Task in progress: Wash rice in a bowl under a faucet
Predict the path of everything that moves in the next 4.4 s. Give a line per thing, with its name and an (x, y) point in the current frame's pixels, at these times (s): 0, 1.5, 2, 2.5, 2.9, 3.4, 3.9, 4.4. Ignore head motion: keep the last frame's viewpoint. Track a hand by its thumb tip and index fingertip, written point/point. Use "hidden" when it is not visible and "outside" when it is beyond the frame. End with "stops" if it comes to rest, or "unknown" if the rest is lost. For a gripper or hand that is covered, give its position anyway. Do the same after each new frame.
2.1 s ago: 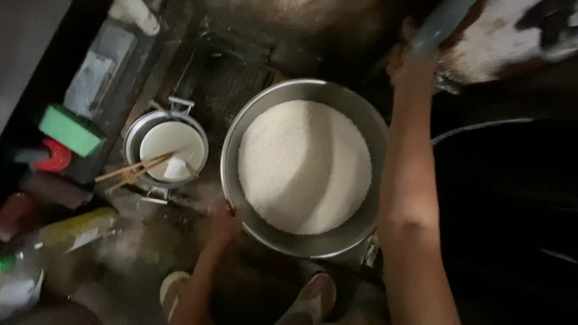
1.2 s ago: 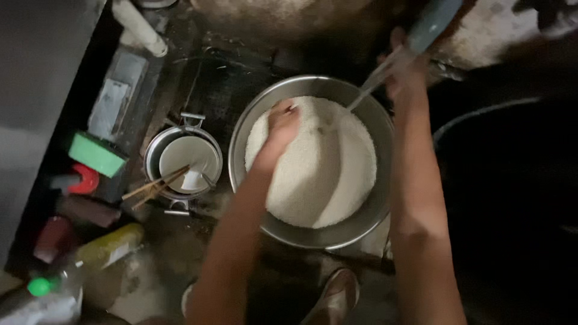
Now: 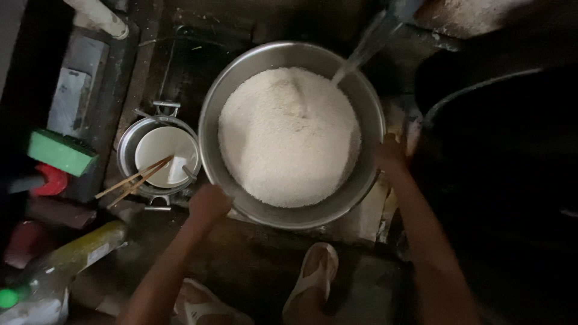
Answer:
white rice: (289, 137) (284, 124) (285, 133) (283, 137) (283, 130) stops
left hand: (231, 202)/(223, 205) (239, 152)/(248, 134) (271, 137)/(270, 149) (277, 158)/(282, 166) (266, 134)/(259, 133) (259, 142)/(261, 144) (296, 133)/(295, 144) (245, 161)/(244, 165)
right hand: (360, 152)/(380, 157) (308, 90)/(306, 100) (303, 136)/(313, 133) (307, 142)/(305, 150) (278, 173)/(282, 171) (295, 142)/(309, 136) (320, 143)/(322, 146) (324, 151)/(322, 136)

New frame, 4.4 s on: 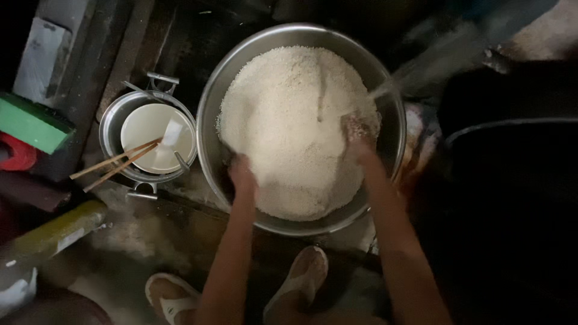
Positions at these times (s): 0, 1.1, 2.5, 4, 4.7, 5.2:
left hand: (247, 153)/(244, 155) (278, 158)/(268, 166) (292, 133)/(286, 129) (284, 170)/(266, 180) (280, 148)/(274, 149) (265, 162)/(259, 159)
right hand: (332, 153)/(333, 135) (319, 156)/(316, 146) (288, 181)/(294, 168) (325, 171)/(320, 167) (309, 146)/(318, 137) (341, 152)/(338, 136)

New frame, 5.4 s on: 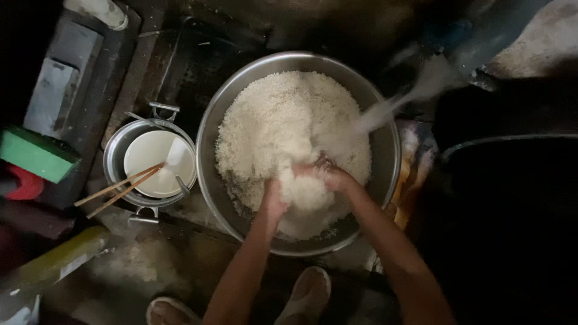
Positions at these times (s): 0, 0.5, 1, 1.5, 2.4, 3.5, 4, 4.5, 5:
left hand: (283, 176)/(293, 175) (279, 211)/(275, 214) (260, 191)/(273, 201) (283, 163)/(285, 169) (257, 166)/(252, 159) (272, 198)/(269, 201) (288, 170)/(290, 173) (292, 176)/(282, 166) (306, 177)/(312, 164)
right hand: (303, 171)/(297, 160) (254, 125)/(263, 110) (259, 150)/(268, 137) (316, 181)/(323, 159) (307, 157)/(314, 155) (348, 192)/(339, 197) (312, 188)/(314, 169) (314, 159)/(325, 140) (328, 164)/(340, 155)

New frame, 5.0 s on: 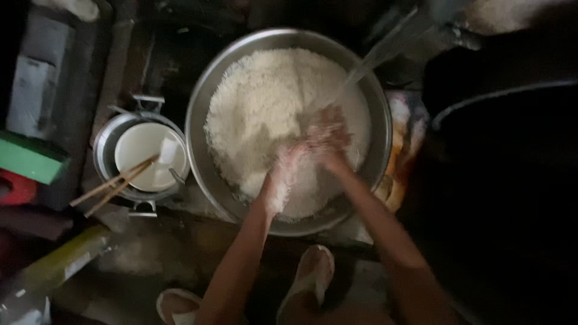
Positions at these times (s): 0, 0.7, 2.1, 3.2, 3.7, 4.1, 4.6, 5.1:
left hand: (295, 153)/(300, 140) (282, 156)/(284, 153) (240, 166)/(240, 153) (289, 158)/(297, 164) (260, 156)/(246, 151) (271, 150)/(282, 147) (291, 147)/(285, 140) (281, 126)/(279, 114)
right hand: (317, 140)/(328, 129) (316, 146)/(307, 145) (253, 93)/(264, 90) (294, 174)/(303, 141) (339, 142)/(340, 143) (314, 156)/(318, 144) (294, 156)/(306, 130) (306, 120)/(307, 95)

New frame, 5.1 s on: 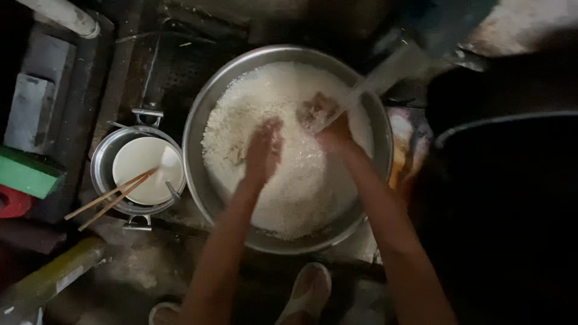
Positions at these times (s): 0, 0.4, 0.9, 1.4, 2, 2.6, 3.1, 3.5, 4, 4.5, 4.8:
left hand: (282, 143)/(281, 131) (245, 142)/(254, 139) (285, 159)/(277, 152) (274, 136)/(268, 130) (246, 173)/(248, 162) (297, 180)/(304, 177) (241, 183)/(251, 176) (273, 188)/(278, 192) (293, 202)/(295, 192) (308, 227)/(297, 221) (279, 197)/(268, 200)
right hand: (307, 138)/(309, 113) (320, 137)/(320, 144) (300, 193)/(297, 180) (282, 219)/(275, 205) (303, 147)/(325, 146) (297, 184)/(301, 175) (326, 156)/(335, 144) (324, 171)/(319, 181) (278, 148)/(293, 145) (234, 101)/(253, 89) (247, 142)/(262, 127)

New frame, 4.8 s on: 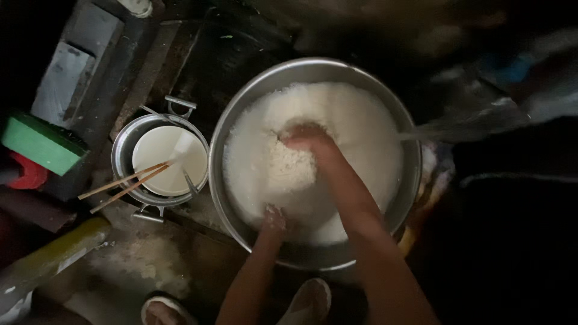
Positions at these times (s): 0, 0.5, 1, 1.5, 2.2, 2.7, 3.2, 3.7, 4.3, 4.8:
white rice: (309, 162) (317, 174) (315, 168) (317, 152) (318, 175) (320, 163) (317, 160) (316, 162) (319, 170) (319, 170)
left hand: (291, 204)/(279, 205) (328, 198)/(321, 179) (304, 175)/(303, 149) (290, 182)/(275, 164) (288, 197)/(290, 178) (327, 178)/(314, 155) (288, 214)/(285, 194) (326, 193)/(322, 198) (398, 122)/(382, 134) (334, 153)/(344, 134)
right hand: (275, 145)/(289, 132) (323, 213)/(320, 182) (305, 230)/(305, 220) (323, 172)/(329, 174) (346, 184)/(341, 193) (326, 173)/(341, 177) (341, 192)/(347, 189) (335, 145)/(337, 149) (438, 114)/(411, 113) (359, 169)/(378, 161)

